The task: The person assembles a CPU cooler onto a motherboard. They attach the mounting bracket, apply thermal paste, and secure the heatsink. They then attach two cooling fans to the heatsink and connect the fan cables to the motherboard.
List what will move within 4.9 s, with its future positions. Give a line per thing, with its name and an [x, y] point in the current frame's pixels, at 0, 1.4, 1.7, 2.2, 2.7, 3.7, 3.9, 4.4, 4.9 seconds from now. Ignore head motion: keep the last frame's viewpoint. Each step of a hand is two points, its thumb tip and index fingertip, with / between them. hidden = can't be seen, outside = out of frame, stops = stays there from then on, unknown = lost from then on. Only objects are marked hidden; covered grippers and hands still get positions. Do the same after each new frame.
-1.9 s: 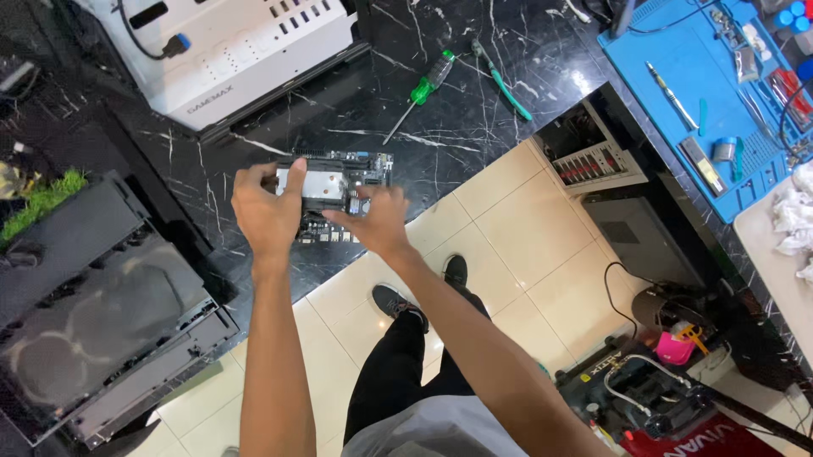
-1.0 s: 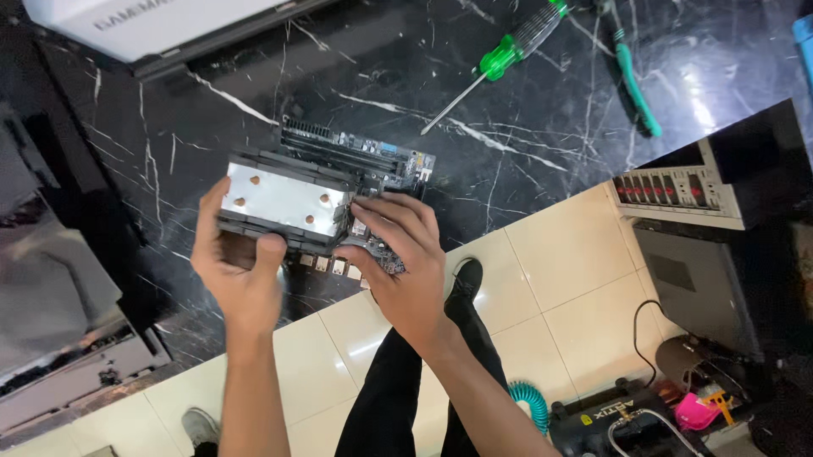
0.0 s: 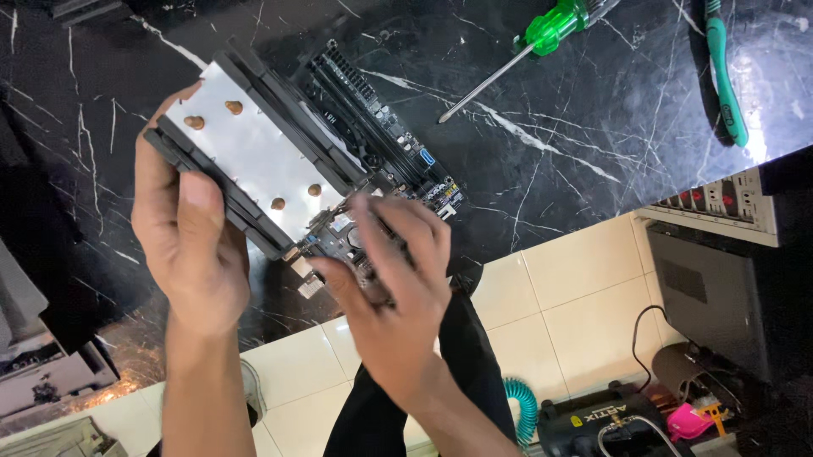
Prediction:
motherboard with tower CPU cooler and fans: [299, 171] [297, 181] [291, 179] [290, 184] [298, 192] [294, 202] [303, 206] [314, 211] [311, 213]
left hand: [195, 186]/[199, 102] [215, 239]/[200, 182] [183, 229]/[184, 180] [196, 241]/[199, 198] [202, 248]/[210, 197] [380, 270]/[310, 76] [369, 244]/[320, 122] [365, 239]/[332, 132] [362, 242]/[335, 133]
right hand: [313, 257]/[356, 202] [324, 228]/[360, 168] [359, 220]/[364, 169] [328, 233]/[340, 169] [349, 237]/[355, 183] [308, 246]/[335, 199] [334, 236]/[330, 201] [331, 235]/[343, 207] [336, 239]/[347, 216]

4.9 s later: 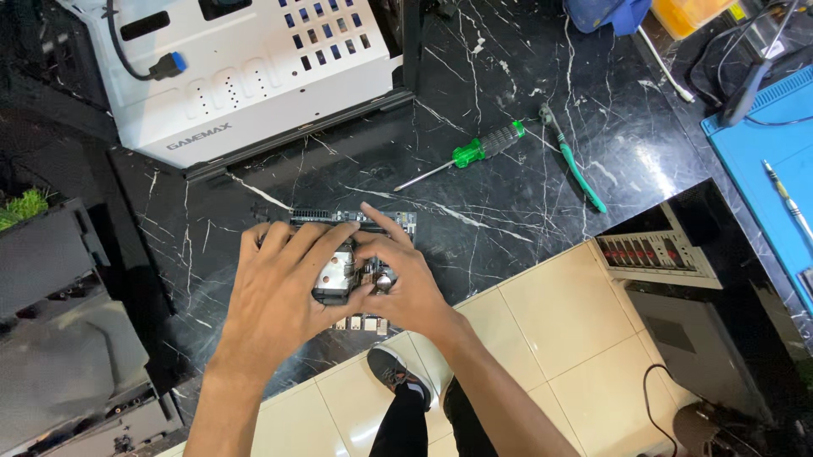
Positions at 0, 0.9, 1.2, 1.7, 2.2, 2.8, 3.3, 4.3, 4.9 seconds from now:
motherboard with tower CPU cooler and fans: [340, 269] [354, 264] [358, 262] [355, 258] [355, 257] [355, 259] [354, 265] [355, 268] [361, 260]
right hand: [353, 286]/[359, 271] [362, 296]/[375, 261] [351, 293]/[363, 261] [364, 285]/[363, 263] [365, 285]/[361, 266] [362, 291]/[360, 269] [363, 292]/[365, 269] [367, 288]/[364, 274] [370, 300]/[376, 278]

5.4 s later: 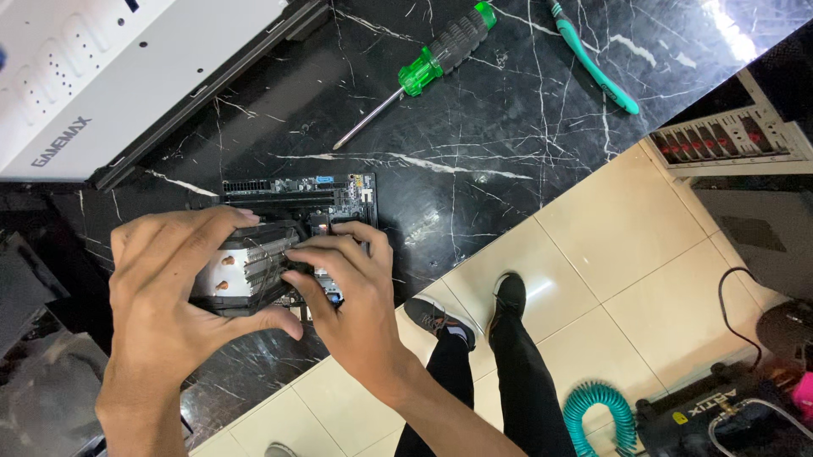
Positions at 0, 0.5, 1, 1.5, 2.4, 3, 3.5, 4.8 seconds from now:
motherboard with tower CPU cooler and fans: [280, 254] [278, 253] [273, 249] [223, 269] [219, 280] [216, 280] [221, 279] [227, 279]
left hand: [308, 329]/[251, 221] [311, 325]/[251, 220] [293, 314]/[247, 207] [230, 286]/[152, 285] [226, 299]/[219, 296] [206, 312]/[225, 300] [226, 303]/[215, 296] [243, 295]/[254, 287]
right hand: [290, 271]/[290, 255] [301, 265]/[305, 257] [293, 276]/[289, 264] [281, 284]/[279, 271] [242, 293]/[256, 284] [234, 280]/[221, 277] [243, 278]/[228, 271] [239, 281]/[232, 268]

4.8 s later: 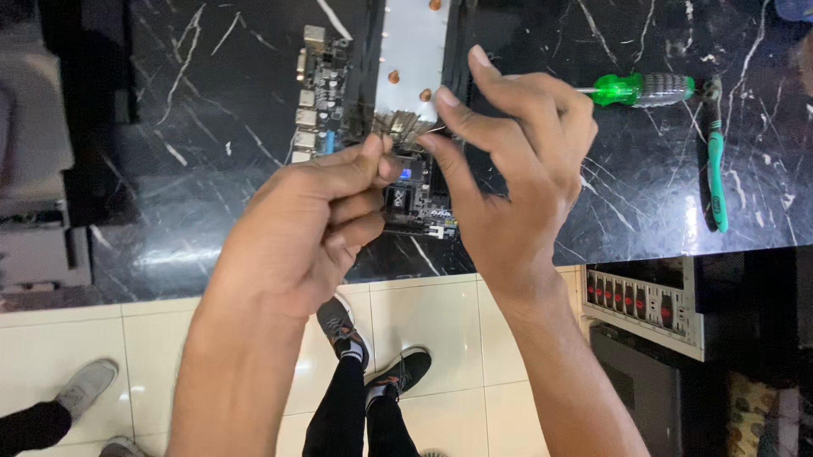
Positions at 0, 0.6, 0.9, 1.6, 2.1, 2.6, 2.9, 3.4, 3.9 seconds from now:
left hand: [382, 148]/[392, 148] [353, 154]/[358, 136] [370, 158]/[369, 150] [366, 148]/[352, 131] [354, 129]/[370, 145] [361, 163]/[343, 153] [331, 160]/[337, 146] [374, 163]/[324, 137] [349, 152]/[352, 164]
right hand: [419, 125]/[439, 103] [413, 123]/[429, 104] [419, 122]/[440, 110] [408, 118]/[426, 116] stops

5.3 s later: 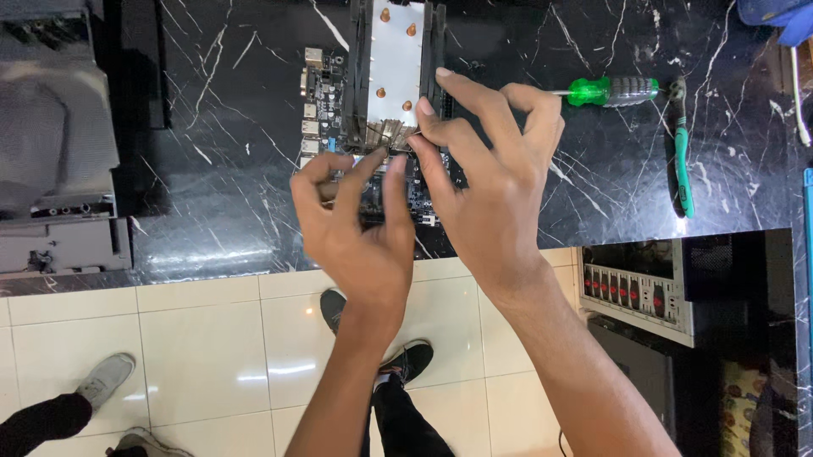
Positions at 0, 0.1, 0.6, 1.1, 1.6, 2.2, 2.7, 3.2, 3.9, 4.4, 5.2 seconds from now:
motherboard with tower CPU cooler and fans: [386, 112] [386, 111] [392, 104] [390, 106] [390, 108] [393, 105] [391, 106] [395, 107] [410, 112] [411, 109] [402, 112]
left hand: [393, 162]/[381, 151] [379, 156]/[382, 148] [387, 152]/[395, 137] [394, 147]/[387, 139] [377, 147]/[378, 141] [383, 145]/[392, 136] [393, 138]/[397, 140] [397, 151]/[399, 153] [392, 120]/[402, 123] [385, 135]/[397, 142] [385, 177]/[369, 182]
right hand: [416, 119]/[422, 122] [412, 121]/[420, 122] [417, 120]/[424, 110] [417, 118]/[424, 106] [415, 112]/[424, 114] [412, 119]/[425, 106] [429, 109]/[420, 103] [439, 107]/[427, 102] [442, 82]/[458, 99] [438, 86]/[456, 90] [408, 104]/[437, 107]

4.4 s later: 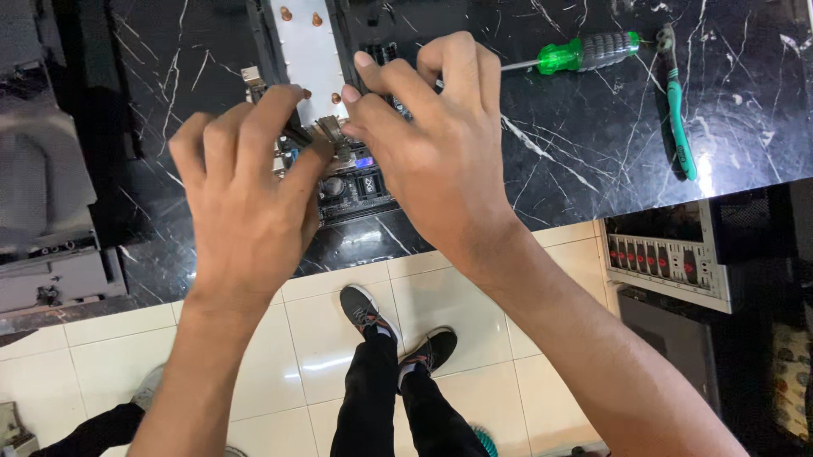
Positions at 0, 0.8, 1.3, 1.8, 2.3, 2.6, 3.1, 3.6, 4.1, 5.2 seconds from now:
motherboard with tower CPU cooler and fans: [323, 109] [313, 113] [308, 119] [308, 120] [309, 115] [314, 116] [309, 119] [311, 119] [302, 126] [311, 123]
left hand: [305, 139]/[321, 143] [310, 182]/[295, 189] [345, 180]/[325, 167] [288, 162]/[313, 153] [298, 163]/[316, 175] [286, 146]/[314, 152] [324, 167]/[317, 189] [320, 191]/[322, 165] [319, 173]/[308, 172] [322, 165]/[342, 166]
right hand: [344, 81]/[362, 83] [322, 104]/[346, 103] [321, 109]/[340, 120] [316, 111]/[347, 122] [317, 117]/[343, 122] [318, 115]/[340, 122] [313, 118]/[343, 121] [317, 110]/[341, 119] [308, 124]/[328, 126] [315, 126]/[332, 113]

